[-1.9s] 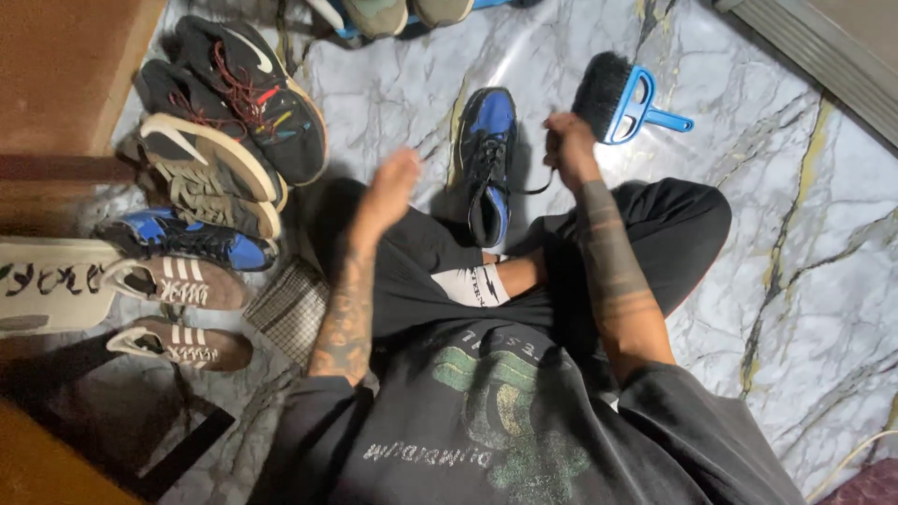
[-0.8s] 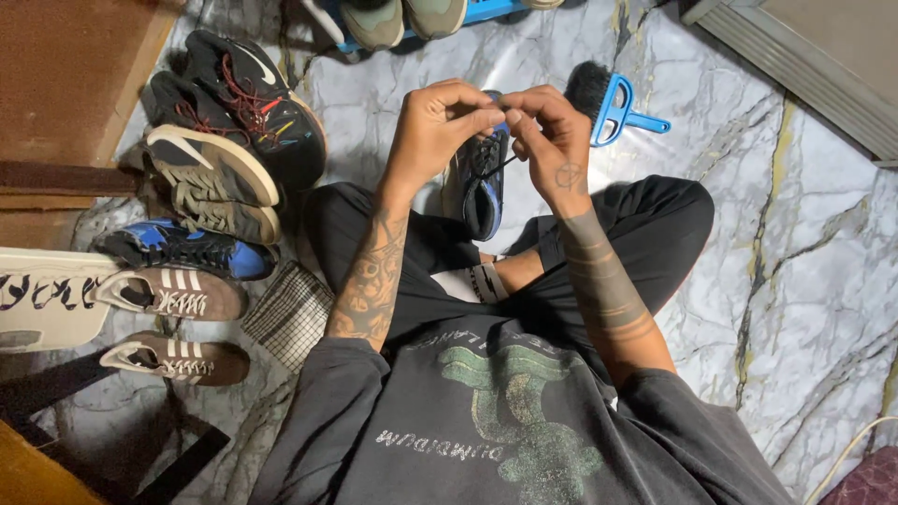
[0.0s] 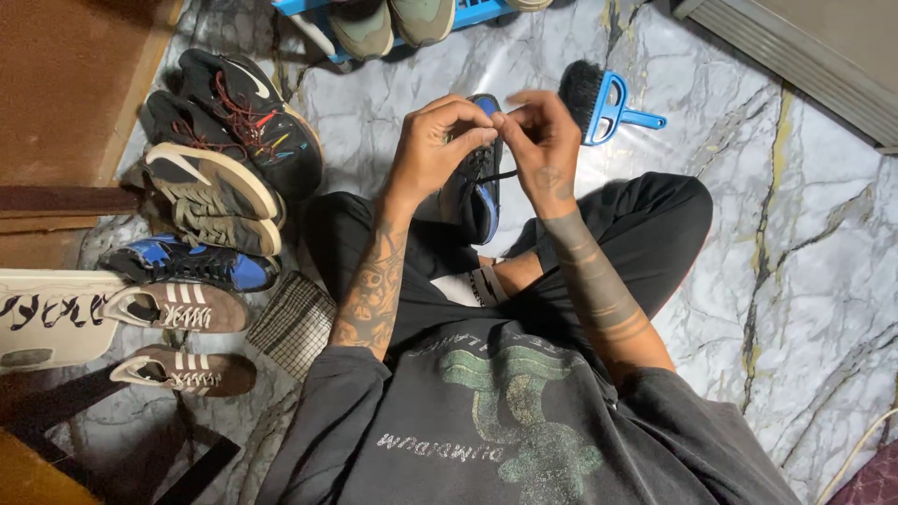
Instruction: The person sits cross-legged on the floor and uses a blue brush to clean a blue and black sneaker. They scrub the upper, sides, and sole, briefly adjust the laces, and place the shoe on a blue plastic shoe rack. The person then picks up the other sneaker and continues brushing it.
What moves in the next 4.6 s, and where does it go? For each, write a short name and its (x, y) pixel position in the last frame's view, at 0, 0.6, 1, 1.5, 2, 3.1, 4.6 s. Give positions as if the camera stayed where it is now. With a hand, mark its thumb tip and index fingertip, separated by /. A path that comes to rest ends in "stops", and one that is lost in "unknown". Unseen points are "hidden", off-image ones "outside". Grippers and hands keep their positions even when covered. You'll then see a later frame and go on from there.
left hand: (494, 130)/(491, 130) (492, 126)/(489, 129) (434, 123)/(433, 123) (323, 196)/(322, 191) (465, 180)/(473, 173) (475, 151)/(477, 150) (476, 166)/(476, 156)
right hand: (496, 114)/(509, 103) (495, 141)/(496, 134) (558, 106)/(550, 110) (651, 168)/(662, 162) (488, 184)/(487, 176) (484, 151)/(482, 147) (474, 179)/(476, 164)

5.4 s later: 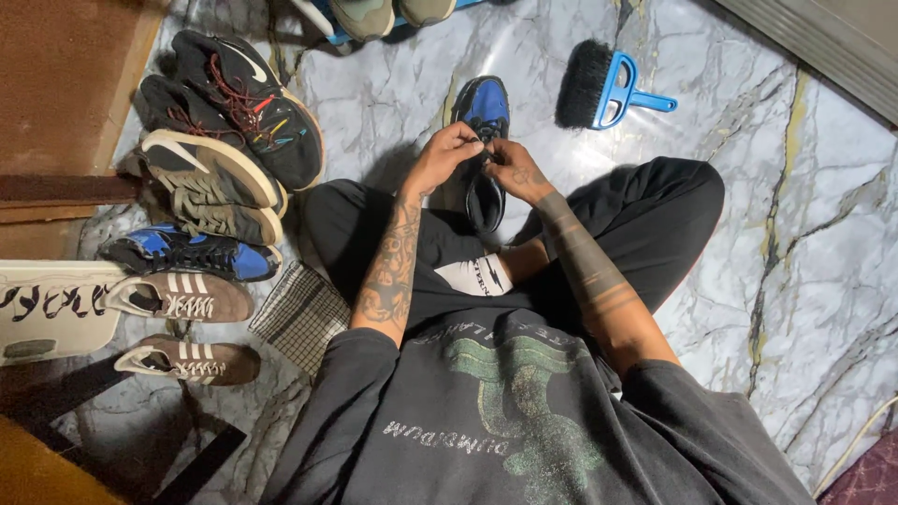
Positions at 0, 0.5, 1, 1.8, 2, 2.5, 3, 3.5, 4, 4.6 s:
blue and black high-top sneaker: (483, 147) (484, 146) (483, 149) (485, 151) (482, 144) (471, 156) (502, 177) (504, 192) (508, 195) (477, 167)
blue brush with black bristles: (612, 90) (612, 90) (612, 90) (616, 88) (610, 92) (619, 102) (450, 153) (460, 156) (593, 108) (534, 125)
left hand: (481, 142)/(479, 138) (482, 141)/(483, 144) (464, 129)/(464, 136) (505, 237)/(460, 191) (501, 214)/(455, 190) (424, 164)/(413, 163) (434, 192)/(418, 171) (407, 153)/(417, 155) (476, 196)/(454, 160) (438, 153)/(417, 151)
right hand: (487, 165)/(483, 159) (480, 149)/(491, 145) (497, 169)/(507, 162) (636, 124)/(653, 93) (648, 118)/(659, 97) (658, 101)/(670, 97) (496, 116)/(496, 96) (481, 143)/(492, 129) (606, 105)/(612, 96) (562, 116)/(569, 109)

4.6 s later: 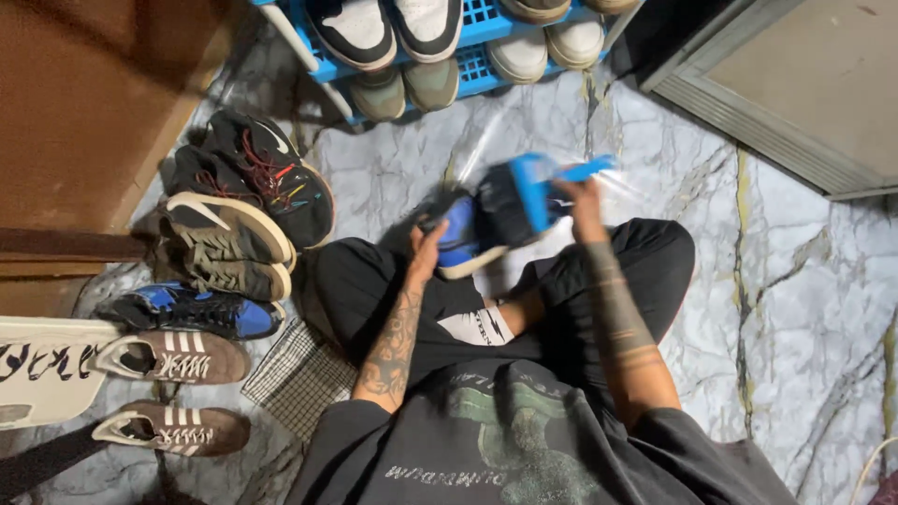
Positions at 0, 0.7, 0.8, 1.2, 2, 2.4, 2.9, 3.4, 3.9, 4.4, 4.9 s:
blue and black high-top sneaker: (477, 231) (455, 231) (462, 230) (471, 233) (491, 231) (507, 233) (453, 208) (461, 220) (471, 214) (460, 209) (465, 203)
blue brush with black bristles: (532, 192) (484, 228) (536, 199) (533, 210) (615, 187) (645, 185) (610, 188) (527, 196) (450, 210) (502, 198) (538, 184)
left hand: (443, 218)/(422, 218) (423, 214)/(409, 209) (429, 218)/(418, 211) (436, 223)/(426, 211) (413, 200)/(435, 247) (464, 226)/(441, 217) (427, 232)/(400, 212) (439, 244)/(423, 220) (447, 249)/(433, 228) (426, 236)/(430, 238) (427, 233)/(434, 237)
right hand: (554, 186)/(559, 181) (504, 215)/(510, 202) (574, 194)/(576, 187) (555, 192)/(562, 176) (625, 180)/(632, 175) (640, 172)/(647, 166) (606, 184)/(619, 174) (549, 197)/(559, 195) (464, 209)/(463, 209) (520, 199)/(524, 197) (550, 184)/(561, 186)

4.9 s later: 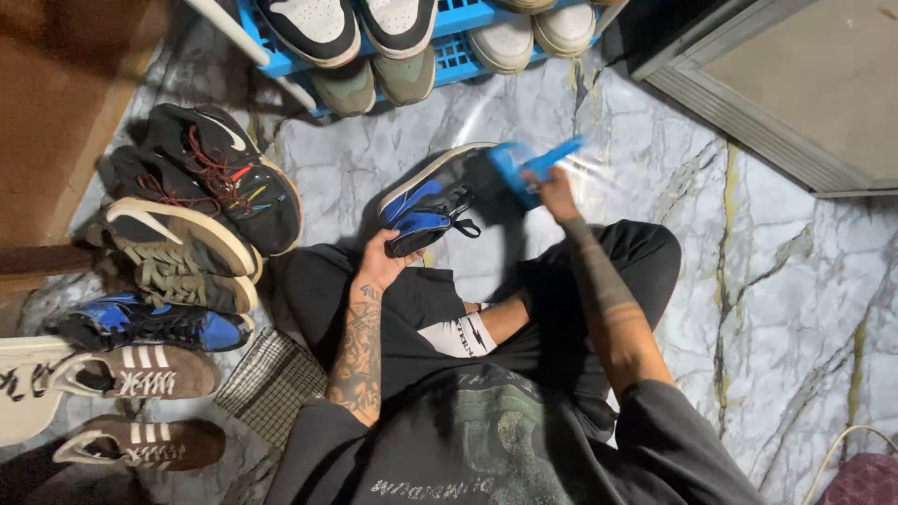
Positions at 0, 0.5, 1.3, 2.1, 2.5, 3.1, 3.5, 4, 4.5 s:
blue and black high-top sneaker: (438, 196) (435, 182) (434, 222) (454, 231) (456, 231) (453, 208) (449, 226) (452, 235) (459, 236)
blue brush with black bristles: (515, 175) (559, 170) (485, 206) (572, 185) (452, 223) (459, 228) (518, 194) (515, 204) (525, 199)
left hand: (398, 229)/(405, 233) (373, 214)/(390, 226) (411, 213)/(401, 209) (403, 217)/(399, 219) (410, 207)/(393, 204) (410, 210)/(401, 204) (422, 220)/(410, 202) (429, 238)/(418, 223) (435, 239)/(424, 220)
right hand: (529, 172)/(540, 174) (558, 166)/(566, 163) (497, 200)/(515, 186) (579, 182)/(593, 179) (486, 214)/(495, 214) (476, 223)/(477, 213) (535, 208)/(544, 183) (529, 223)/(541, 196) (553, 203)/(565, 196)

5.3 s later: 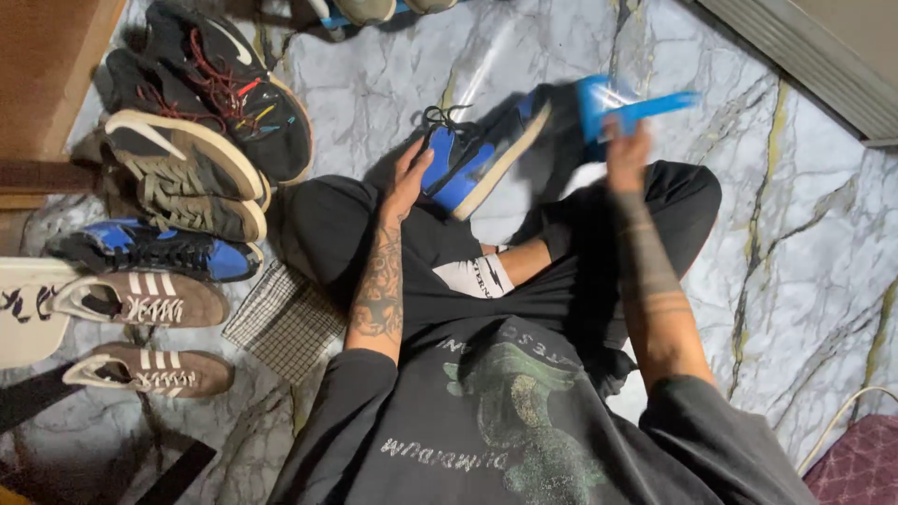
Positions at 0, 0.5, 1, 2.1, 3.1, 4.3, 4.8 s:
blue and black high-top sneaker: (480, 157) (469, 154) (469, 147) (466, 149) (473, 145) (498, 96) (538, 176)
blue brush with black bristles: (596, 118) (534, 143) (571, 84) (543, 88) (512, 124) (608, 115) (626, 147)
left hand: (432, 146)/(424, 136) (423, 141)/(419, 140) (421, 139)/(421, 140) (420, 141)/(410, 145) (418, 156)/(417, 144) (468, 157)/(427, 113) (423, 244)/(416, 220)
right hand: (606, 128)/(625, 122) (550, 147)/(563, 140) (583, 79)/(594, 79) (555, 112)/(561, 110) (534, 127)/(544, 128) (618, 116)/(615, 126) (643, 145)/(637, 155)

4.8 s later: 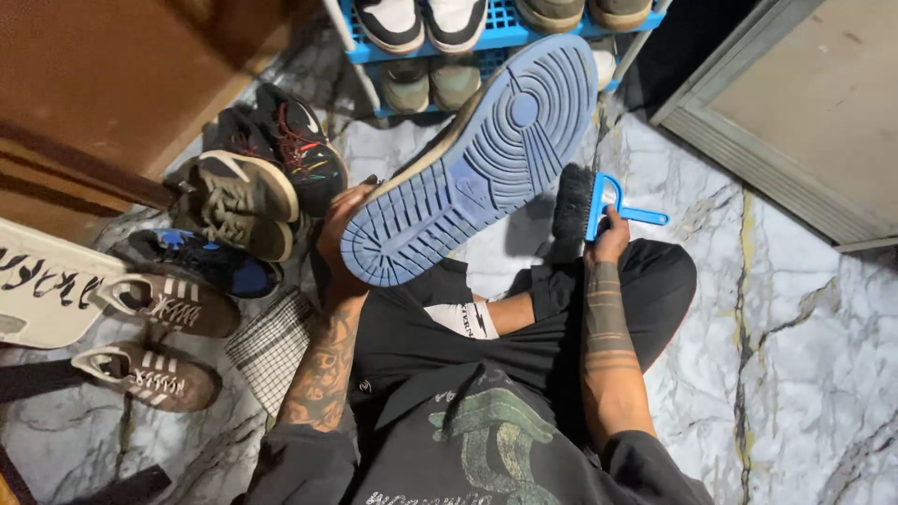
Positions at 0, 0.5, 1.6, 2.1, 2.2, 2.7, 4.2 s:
blue and black high-top sneaker: (474, 166) (458, 253) (463, 198) (456, 182) (458, 189) stops
blue brush with black bristles: (596, 206) (612, 206) (589, 193) (586, 188) (582, 182) (566, 174) (576, 168)
left hand: (373, 216)/(369, 196) (335, 306)/(343, 291) (399, 285)/(368, 247) (441, 182)/(407, 189) (446, 185)/(409, 189) (435, 198)/(419, 197) (430, 193)/(394, 193)
right hand: (611, 204)/(607, 213) (630, 207)/(627, 215) (602, 194)/(595, 204) (570, 205)/(587, 213) (560, 199)/(576, 201) (543, 192)/(554, 184) (557, 188)/(573, 177)

